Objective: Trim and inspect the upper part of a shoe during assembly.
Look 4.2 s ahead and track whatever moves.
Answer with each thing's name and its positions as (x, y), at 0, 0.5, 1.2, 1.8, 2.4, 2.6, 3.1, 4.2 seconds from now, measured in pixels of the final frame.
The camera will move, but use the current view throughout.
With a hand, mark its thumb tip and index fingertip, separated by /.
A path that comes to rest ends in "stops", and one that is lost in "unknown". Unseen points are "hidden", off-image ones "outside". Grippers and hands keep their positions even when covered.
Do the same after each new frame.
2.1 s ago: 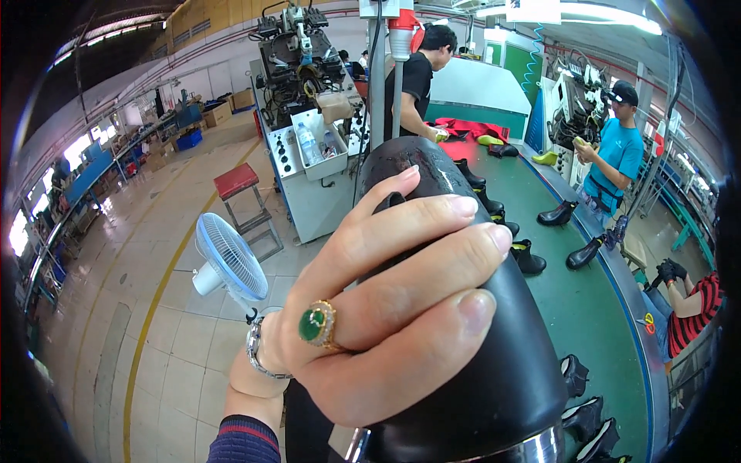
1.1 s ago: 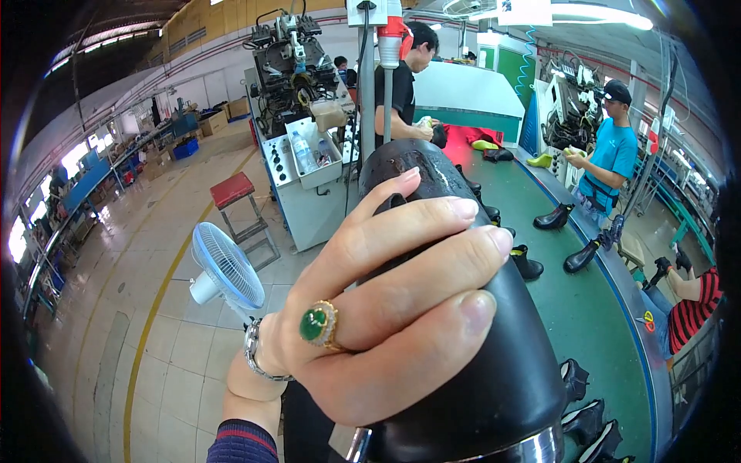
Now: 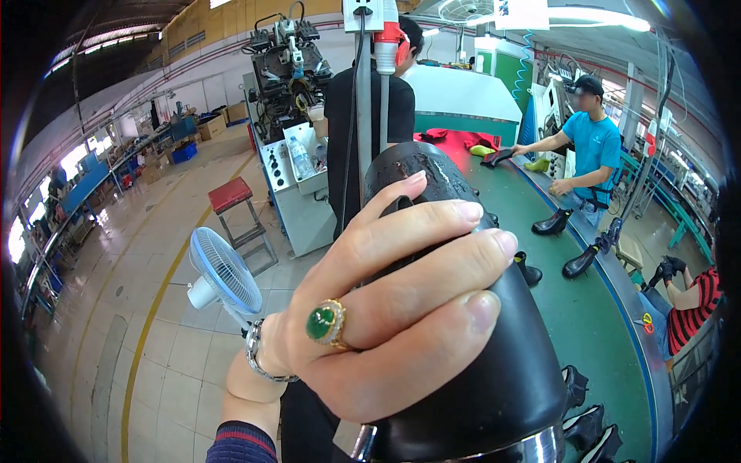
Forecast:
black thermos bottle: (472, 322) (471, 325) (473, 392) (466, 317) (458, 313) (455, 313) (459, 314) (396, 318)
round black thermos lid: hidden hidden hidden (482, 310) (473, 301) (469, 298) (472, 299) (434, 296)
left hand: (493, 317)/(474, 291) (494, 316)/(473, 294) (477, 380)/(492, 312) (473, 341)/(463, 304) (471, 339)/(459, 304) (471, 337)/(457, 303) (472, 340)/(458, 304) (378, 282)/(381, 281)
right hand: (470, 396)/(481, 378) (470, 398)/(481, 379) (501, 389)/(515, 365) (488, 323)/(473, 294) (458, 306)/(488, 302) (467, 304)/(488, 290) (458, 312)/(478, 288) (401, 314)/(417, 278)

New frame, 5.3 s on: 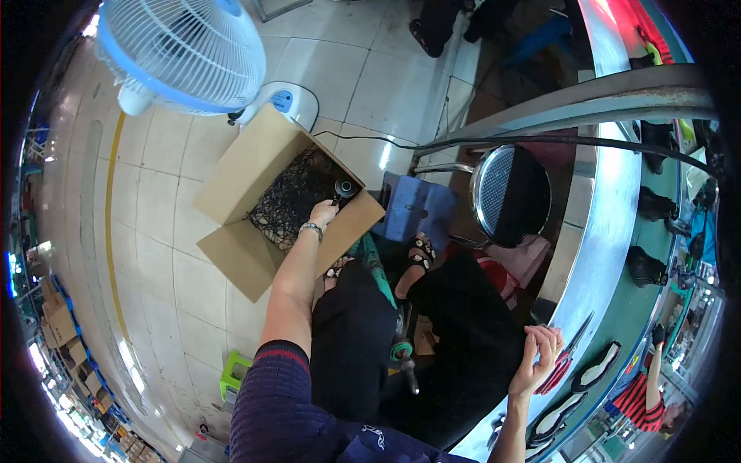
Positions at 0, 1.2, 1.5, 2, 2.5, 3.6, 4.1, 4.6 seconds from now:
black leather ankle boot: (645, 267) (645, 267) (645, 267) (645, 267) (645, 267) (639, 289) (641, 319) (607, 431)
left hand: (339, 206)/(338, 205) (300, 239)/(289, 228) (283, 270)/(279, 264) (262, 262)/(260, 250) unknown

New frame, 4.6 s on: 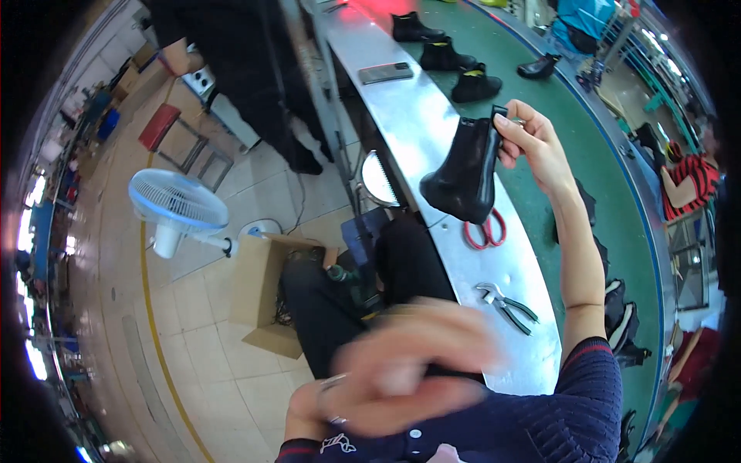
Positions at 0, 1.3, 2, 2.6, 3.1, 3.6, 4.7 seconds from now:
black leather ankle boot: (465, 174) (438, 282) (340, 309) (336, 317) (354, 304) stops
green-handled lasting pliers: (502, 302) (502, 302) (505, 307) (448, 319) (342, 286) (341, 274) (310, 226)
left hand: (434, 419)/(465, 388) (436, 333)/(423, 240) (363, 352)/(314, 294) (334, 290)/(328, 276) (321, 262)/(313, 246) (320, 261)/(322, 247) (325, 260)/(326, 247)
right hand: (501, 118)/(509, 133) (460, 185)/(462, 207) (512, 325)/(520, 298) (460, 345)/(446, 309) (367, 304)/(362, 263) (357, 287)/(353, 256) (346, 260)/(322, 213)

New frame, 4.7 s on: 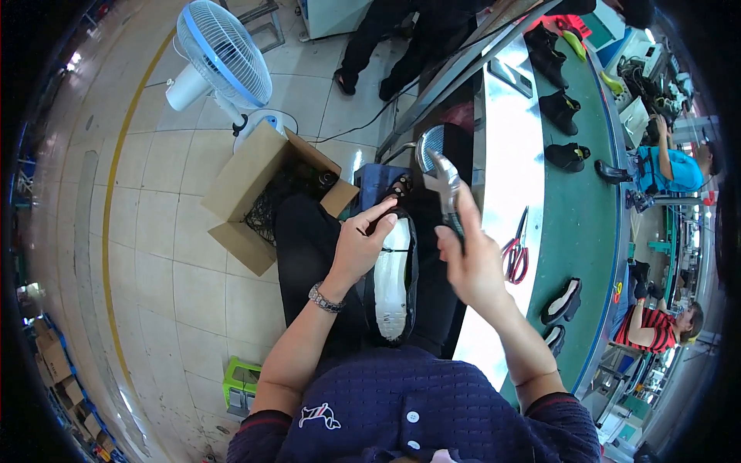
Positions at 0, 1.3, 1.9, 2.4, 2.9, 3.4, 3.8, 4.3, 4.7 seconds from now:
black leather ankle boot: (393, 275) (410, 268) (407, 304) (410, 316) (407, 301) (408, 299) (415, 300) (378, 271) (364, 287)
green-handled lasting pliers: (449, 203) (452, 261) (447, 326) (440, 353) (432, 340) (423, 343) (462, 332) (487, 325) (487, 325)
left hand: (392, 218)/(393, 203) (398, 326)/(383, 251) (418, 287)/(403, 269) (420, 289)/(411, 286) (409, 266)/(403, 275) (406, 259)/(402, 271) (403, 348)/(397, 262) (337, 279)/(344, 248) (338, 242)/(355, 242)
right hand: (437, 242)/(446, 187) (416, 308)/(434, 259) (449, 337)/(440, 320) (432, 340)/(431, 367) (425, 339)/(430, 360) (409, 349)/(416, 352) (455, 339)/(459, 337) (506, 285)/(516, 278) (500, 270)/(500, 264)

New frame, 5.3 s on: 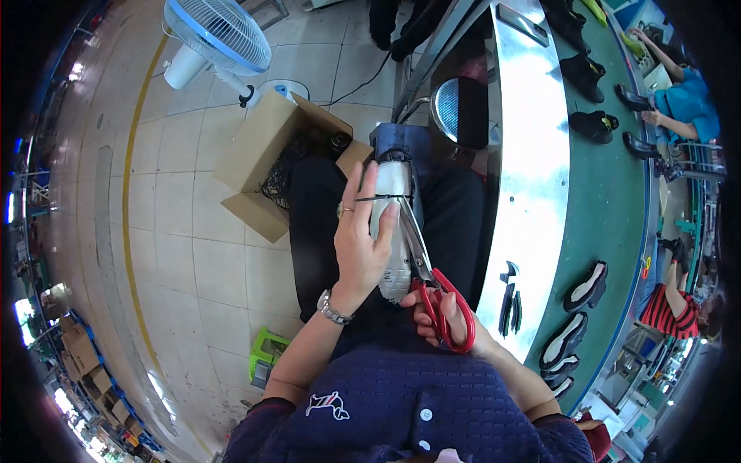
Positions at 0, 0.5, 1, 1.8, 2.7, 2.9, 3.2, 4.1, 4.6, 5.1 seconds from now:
black leather ankle boot: (394, 229) (395, 229) (400, 232) (476, 200) (473, 178) (481, 182) (466, 172) (458, 172) (459, 172) (463, 168)
green-handled lasting pliers: (511, 292) (511, 292) (511, 292) (505, 297) (500, 189) (502, 196) (514, 183) (509, 152) (497, 164) (481, 166)
red-handled scissors: (428, 281) (429, 288) (536, 228) stops
left hand: (389, 205)/(369, 168) (376, 198)/(377, 187) (226, 205)/(233, 184) (469, 210)/(470, 172) (449, 199)/(458, 147) (452, 204)/(467, 158) (452, 199)/(464, 161) (455, 194)/(466, 158) (456, 188)/(463, 162) (450, 188)/(454, 151)
right hand: (451, 287)/(404, 305) (432, 293)/(424, 320) (531, 242)/(545, 233) (499, 303)/(510, 291) (492, 204)/(491, 167) (490, 216)/(498, 179) (511, 207)/(507, 160) (498, 181)/(505, 135) (492, 185)/(500, 140) (484, 193)/(490, 147)

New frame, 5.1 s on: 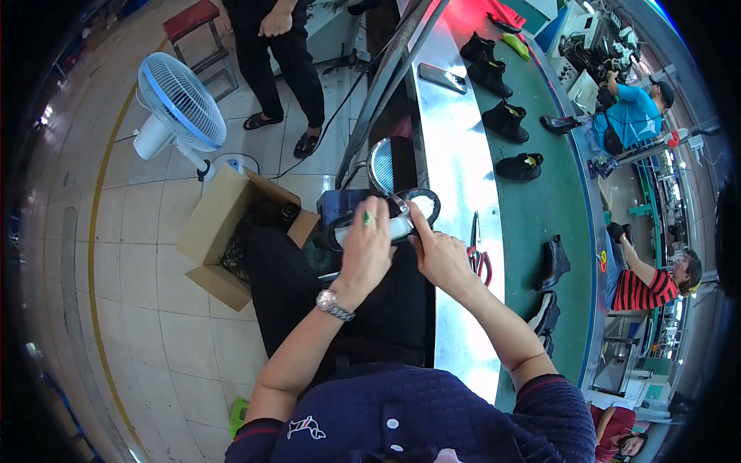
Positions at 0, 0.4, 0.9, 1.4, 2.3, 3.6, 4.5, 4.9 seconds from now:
black leather ankle boot: (386, 221) (385, 221) (380, 222) (378, 224) (322, 272) (344, 284) stops
green-handled lasting pliers: (406, 216) (407, 207) (390, 211) (377, 224) (373, 278) (331, 243) (333, 262) (340, 281)
left hand: (385, 241)/(382, 208) (374, 243)/(375, 211) (374, 244)/(373, 221) (357, 256)/(352, 218) (308, 281)/(300, 278) (340, 269)/(330, 241) (341, 282)/(328, 245) (338, 299)/(326, 252)
right hand: (415, 239)/(413, 199) (408, 237)/(405, 191) (400, 237)/(398, 189) (387, 246)/(383, 199) (382, 300)/(371, 261) (354, 256)/(317, 220) (353, 278)/(324, 242) (365, 297)/(331, 262)

